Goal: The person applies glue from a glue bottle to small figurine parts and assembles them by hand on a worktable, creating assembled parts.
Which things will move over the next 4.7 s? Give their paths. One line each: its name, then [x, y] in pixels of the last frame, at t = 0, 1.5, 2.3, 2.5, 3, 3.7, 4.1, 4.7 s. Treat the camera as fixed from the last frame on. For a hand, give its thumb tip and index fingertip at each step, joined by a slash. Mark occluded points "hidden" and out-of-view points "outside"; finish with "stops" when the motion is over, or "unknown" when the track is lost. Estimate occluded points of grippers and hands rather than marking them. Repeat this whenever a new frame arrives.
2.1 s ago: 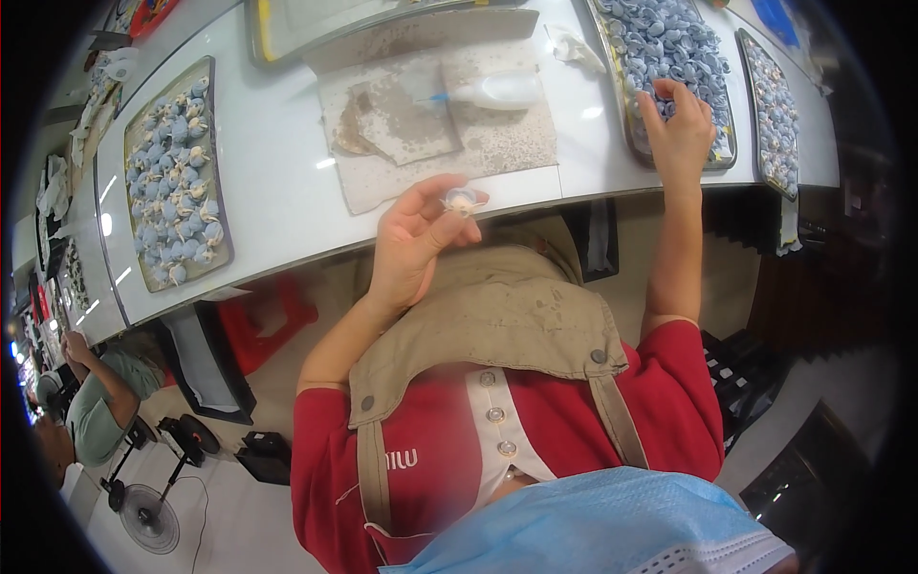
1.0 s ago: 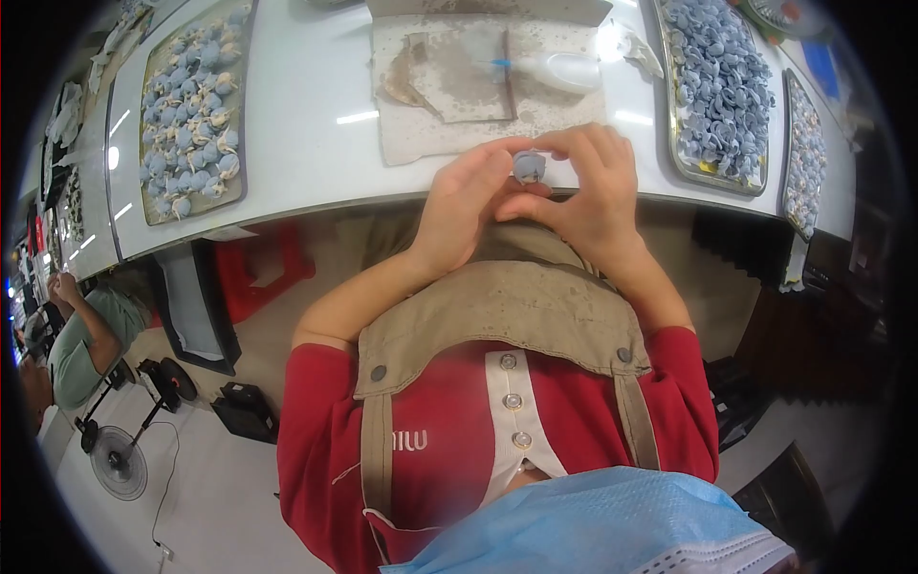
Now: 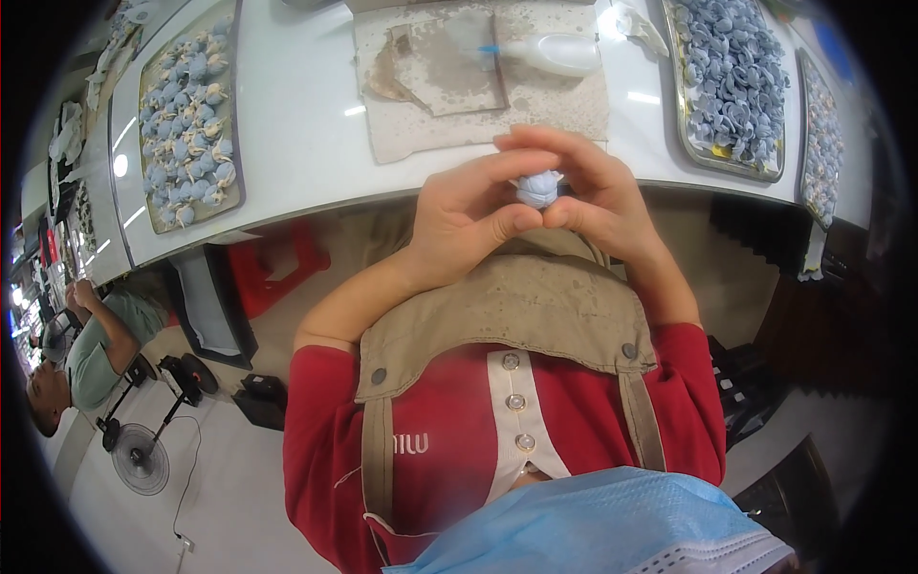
translucent glue bottle with blue nozzle: [554, 55] [554, 55] [555, 58] [576, 71] [620, 155] [598, 172] stops
small figurine head: [538, 192] [157, 84] hidden hidden hidden hidden hidden hidden
blue figurine hair piece: [538, 187] [156, 81] hidden hidden hidden hidden hidden hidden
small figurine head: hidden hidden hidden [435, 74] [492, 152] stops
left hand: [534, 210]/[546, 163] [165, 75]/[155, 69] outside [430, 85]/[432, 42] [503, 174]/[496, 128] [505, 184]/[496, 138] [500, 179]/[490, 138] [499, 176]/[491, 138]
right hand: [541, 215]/[527, 133] [595, 71]/[592, 48] [573, 81]/[582, 43] [574, 96]/[588, 68] [620, 163]/[639, 132] [589, 177]/[619, 149] stops

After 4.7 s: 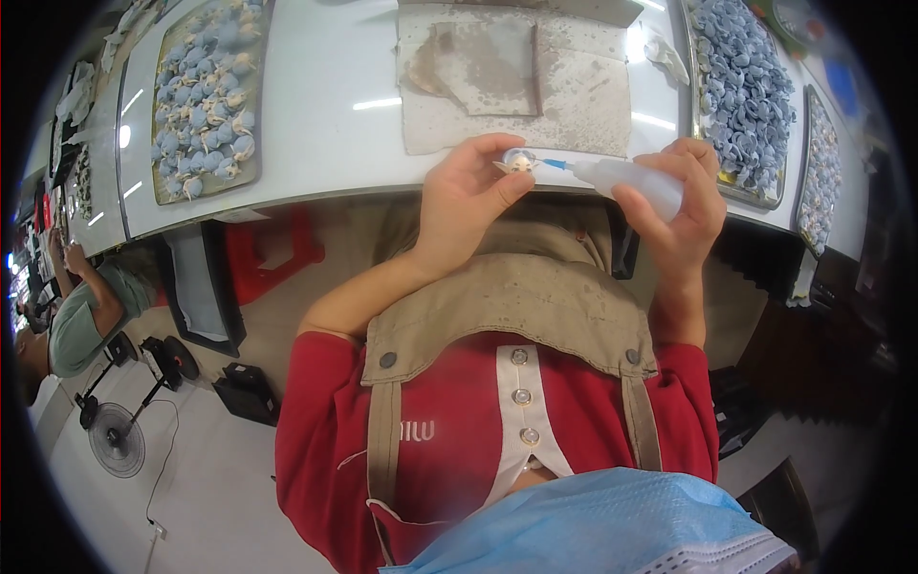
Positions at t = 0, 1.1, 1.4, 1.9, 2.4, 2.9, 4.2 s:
translucent glue bottle with blue nozzle: [631, 184] [592, 94] [599, 93] [592, 89] [594, 73] stops
small figurine head: [519, 161] [530, 173] [533, 148] [522, 148] [525, 152] [542, 145] [539, 142]
left hand: [526, 179]/[520, 142] [529, 183]/[531, 144] [539, 169]/[538, 131] [531, 167]/[528, 131] [529, 168]/[526, 131] [547, 163]/[545, 124] [542, 142]/[548, 115]
right hand: [618, 186]/[646, 165] [602, 90]/[615, 84] [594, 100]/[611, 88] [581, 100]/[603, 74] [714, 68]/[717, 62] [656, 108]/[662, 94] [564, 158]/[573, 145]

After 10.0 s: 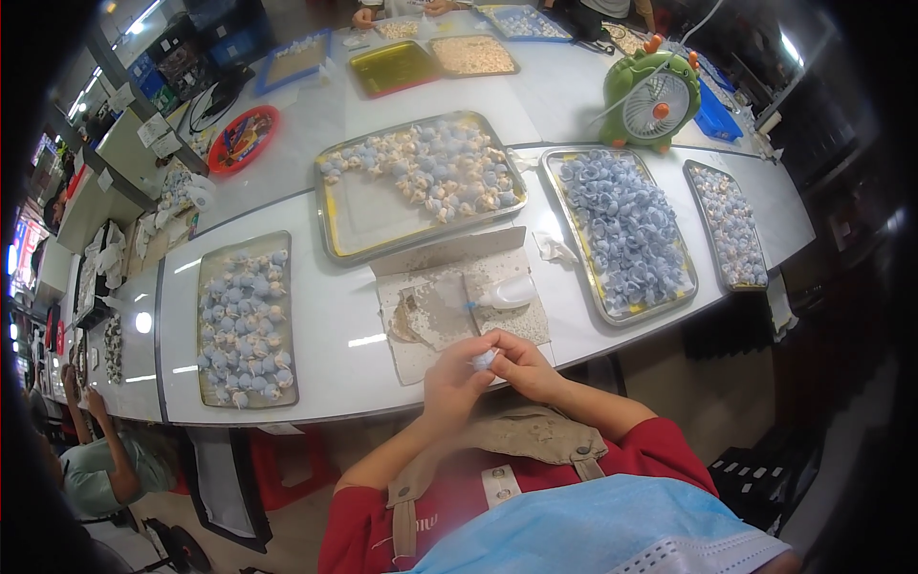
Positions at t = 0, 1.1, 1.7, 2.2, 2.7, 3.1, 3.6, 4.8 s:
small figurine head: [483, 362] [490, 366] [490, 366] [493, 367] [498, 365] [498, 381] [491, 370] [351, 311]
blue figurine hair piece: [483, 359] [490, 363] [490, 364] [493, 364] [498, 361] [497, 378] [490, 367] [350, 308]
left hand: [490, 374]/[484, 345] [492, 378]/[492, 349] [496, 377]/[494, 348] [500, 378]/[500, 343] [503, 379]/[501, 344] [499, 394]/[500, 368] [492, 383]/[492, 354] [362, 321]/[346, 297]
right hand: [489, 361]/[474, 349] [496, 365]/[476, 352] [496, 367]/[479, 354] [497, 367]/[482, 351] [501, 373]/[487, 352] [506, 385]/[492, 362] [504, 375]/[484, 350] [496, 347]/[481, 321]

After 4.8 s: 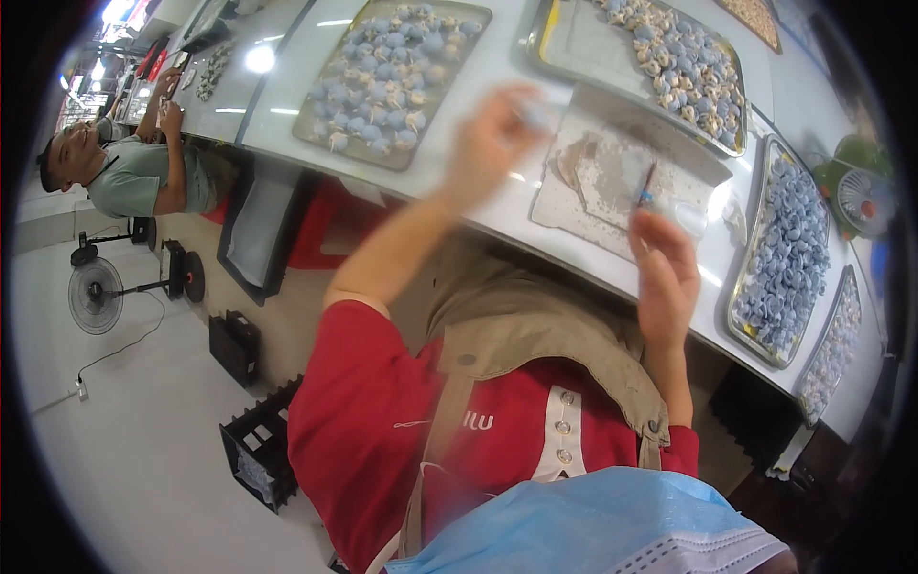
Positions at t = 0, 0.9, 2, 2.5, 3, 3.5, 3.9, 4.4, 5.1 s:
translucent glue bottle with blue nozzle: [681, 215] [681, 215] [699, 307] [686, 301] [685, 295] [691, 300] [691, 289] [689, 219] [689, 219]
left hand: [536, 132]/[537, 99] [608, 18]/[605, 11] [620, 274]/[625, 242] [612, 274]/[621, 242] [611, 276]/[621, 244] [612, 273]/[615, 243] [611, 264]/[616, 235] [607, 257]/[614, 230] [609, 259]/[619, 236]
right hand: [651, 255]/[654, 221] [705, 242]/[709, 228] [697, 308]/[714, 296] [672, 302]/[700, 292] [667, 297]/[699, 289] [676, 300]/[705, 292] [674, 289]/[701, 284] [768, 255]/[777, 263] [751, 250]/[763, 240]

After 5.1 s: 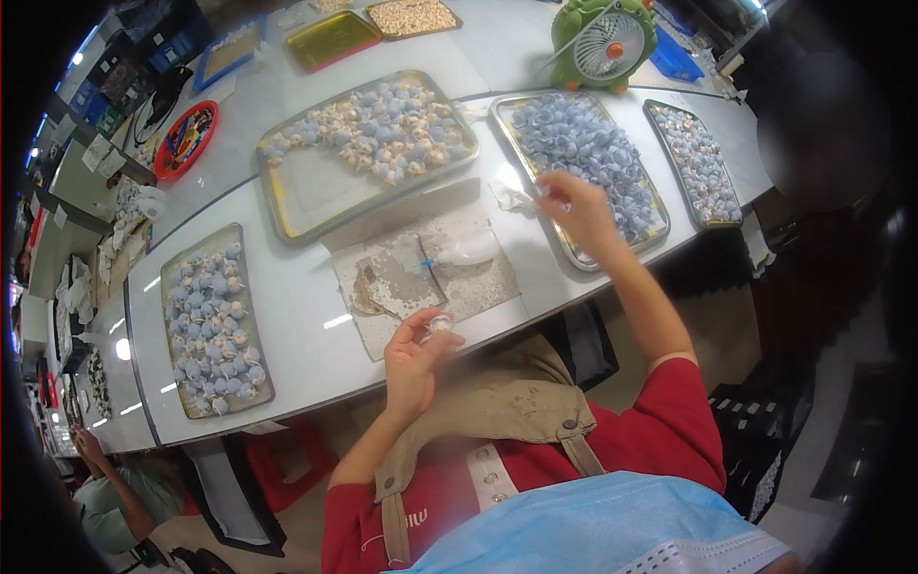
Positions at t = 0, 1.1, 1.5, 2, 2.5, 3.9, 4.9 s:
translucent glue bottle with blue nozzle: [463, 255] [463, 255] [463, 255] [463, 255] [463, 255] [463, 255] [487, 269]
small figurine head: [439, 324] [457, 333] [456, 333] [474, 346] [473, 352] hidden hidden
blue figurine hair piece: [544, 192] [457, 329] [455, 331] [473, 343] [472, 350] hidden hidden
left hand: [442, 335]/[436, 311] [462, 343]/[452, 313] [465, 344]/[459, 316] [473, 358]/[474, 326] [476, 366]/[477, 338] [208, 259]/[197, 256] [433, 344]/[425, 317]
right hand: [542, 205]/[543, 188] [475, 336]/[474, 325] [478, 335]/[476, 325] [482, 365]/[451, 321] [476, 369]/[454, 332] [506, 261]/[498, 239] [487, 284]/[493, 258]

